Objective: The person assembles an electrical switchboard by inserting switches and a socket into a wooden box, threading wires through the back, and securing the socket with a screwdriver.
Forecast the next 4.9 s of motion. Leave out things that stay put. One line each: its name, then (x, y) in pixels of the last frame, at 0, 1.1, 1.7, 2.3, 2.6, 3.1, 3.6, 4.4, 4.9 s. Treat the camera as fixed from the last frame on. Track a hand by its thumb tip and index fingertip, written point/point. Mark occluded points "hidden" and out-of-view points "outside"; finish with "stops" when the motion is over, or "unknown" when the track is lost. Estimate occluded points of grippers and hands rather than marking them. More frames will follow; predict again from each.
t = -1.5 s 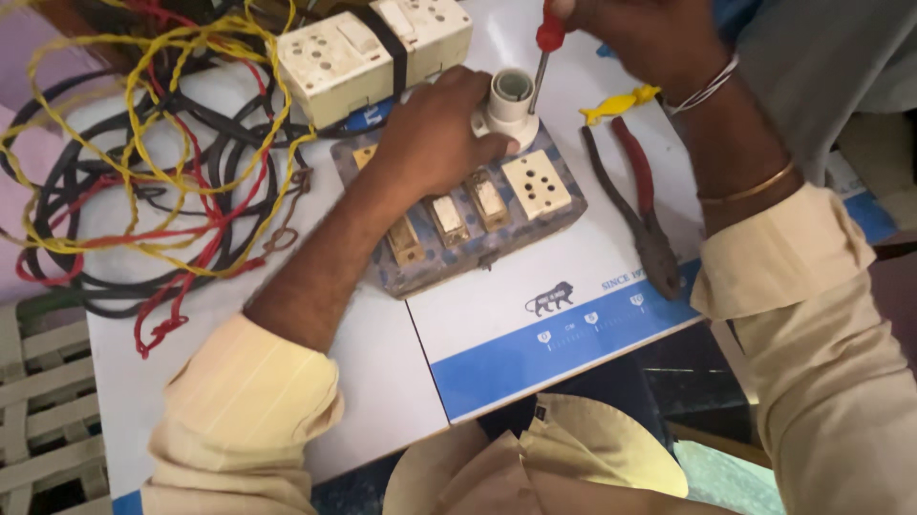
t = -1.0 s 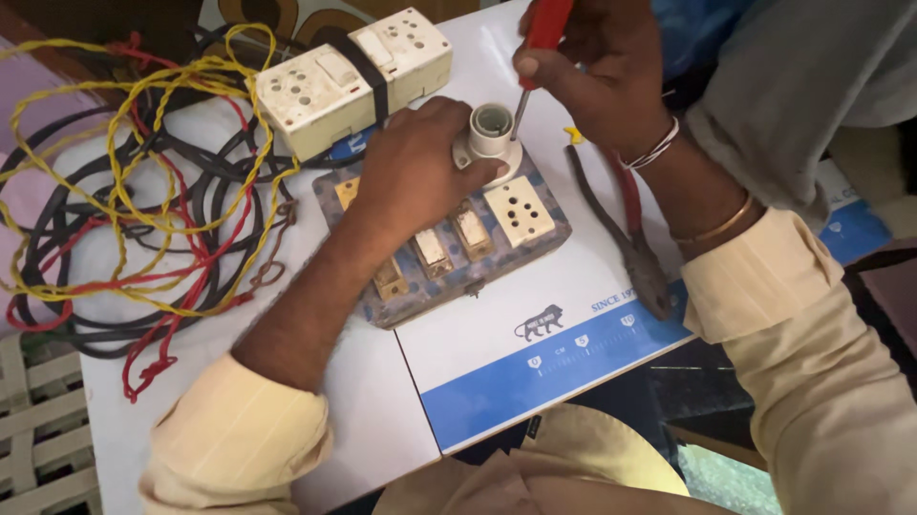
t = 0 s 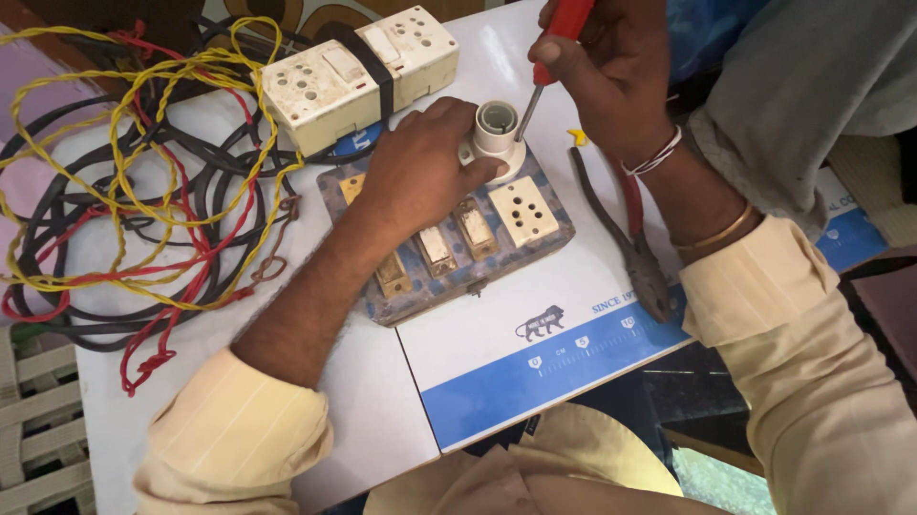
red-handled screwdriver: (549, 60) (539, 55) (581, 42) (585, 67) (582, 64) (546, 11) (577, 180) (602, 48) (583, 47)
left hand: (500, 171)/(477, 123) (500, 172)/(476, 125) (494, 178)/(481, 128) (465, 153)/(475, 120) (464, 151)/(478, 113) (375, 31)/(377, 14) (450, 149)/(455, 96) (449, 153)/(471, 138) (470, 162)/(465, 139)
right hand: (542, 47)/(567, 10) (521, 81)/(559, 8) (560, 40)/(580, 15) (594, 25)/(586, 15) (585, 32)/(581, 0) (551, 70)/(518, 41) (526, 121)/(515, 98) (647, 27)/outside outside

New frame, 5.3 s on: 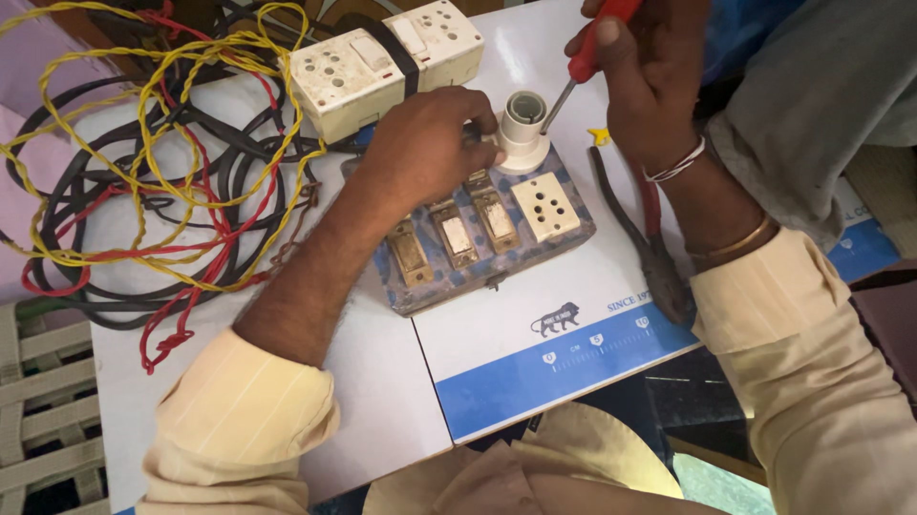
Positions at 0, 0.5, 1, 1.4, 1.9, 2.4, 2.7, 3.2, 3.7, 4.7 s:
red-handled screwdriver: (586, 60) (576, 64) (572, 66) (577, 62) (570, 66) (562, 77) (557, 83) (563, 100) (557, 94) (579, 100)
white bulb holder socket: (520, 134) (522, 135) (522, 134) (520, 136) (519, 137) (518, 133) (516, 130) (523, 128) (520, 115) (513, 114)
left hand: (498, 159)/(485, 133) (499, 160)/(486, 134) (497, 160)/(485, 134) (497, 160)/(484, 135) (498, 161)/(484, 134) (498, 158)/(496, 111) (501, 165)/(496, 105) (507, 169)/(497, 113) (533, 142)/(500, 114) (530, 131)/(490, 115)
right hand: (607, 29)/(620, 4) (586, 56)/(606, 0) (589, 52)/(609, 6) (568, 50)/(617, 1) (568, 55)/outside (617, 32)/(605, 14) (521, 155)/(514, 91) (522, 146)/(520, 95) (522, 116)/(512, 75) (554, 132)/(546, 119)

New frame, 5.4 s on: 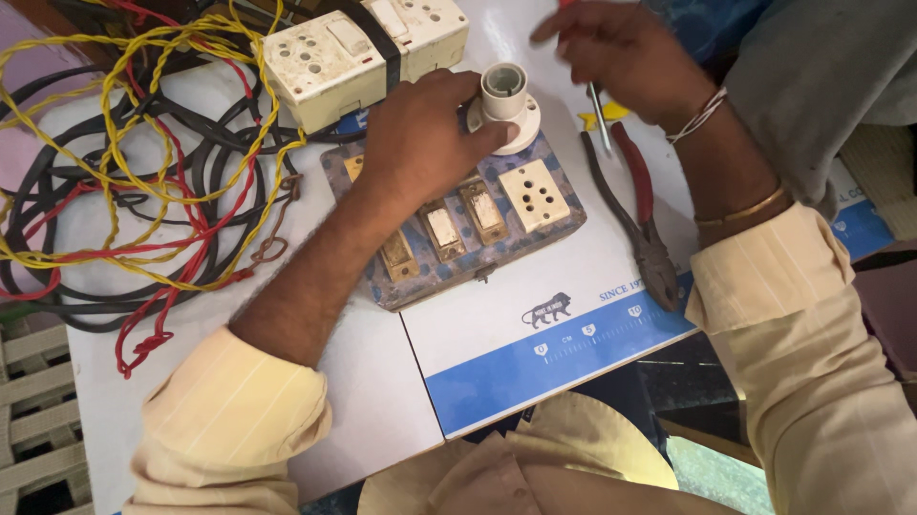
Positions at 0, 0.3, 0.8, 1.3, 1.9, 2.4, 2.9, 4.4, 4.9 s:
red-handled screwdriver: (587, 74) (587, 35) (572, 28) (564, 38) (559, 41) (559, 46) (563, 47) (558, 31) (558, 39)
left hand: (511, 132)/(483, 100) (504, 138)/(488, 96) (503, 143)/(483, 99) (504, 145)/(483, 99) (504, 147)/(482, 103) (503, 147)/(481, 104) (503, 148)/(482, 104) stops
right hand: (563, 53)/(542, 52) (597, 10)/(588, 28) (591, 12)/(587, 18) (588, 32)/(586, 13) (580, 30)/outside (572, 19)/(584, 11) outside/(580, 14) (548, 28)/(566, 19) (566, 9)/(571, 9)

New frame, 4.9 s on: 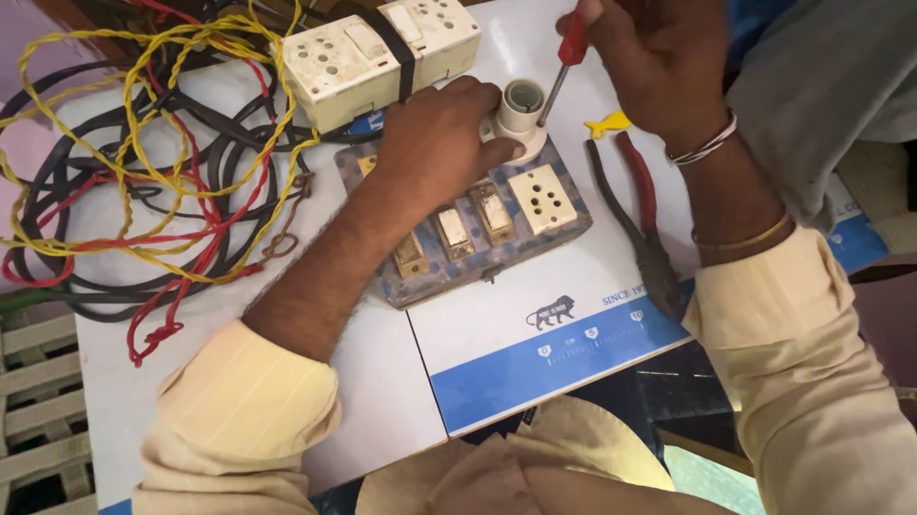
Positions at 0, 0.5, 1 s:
right hand: (584, 12)/(588, 12) (576, 28)/(584, 23) (559, 33)/(581, 29)

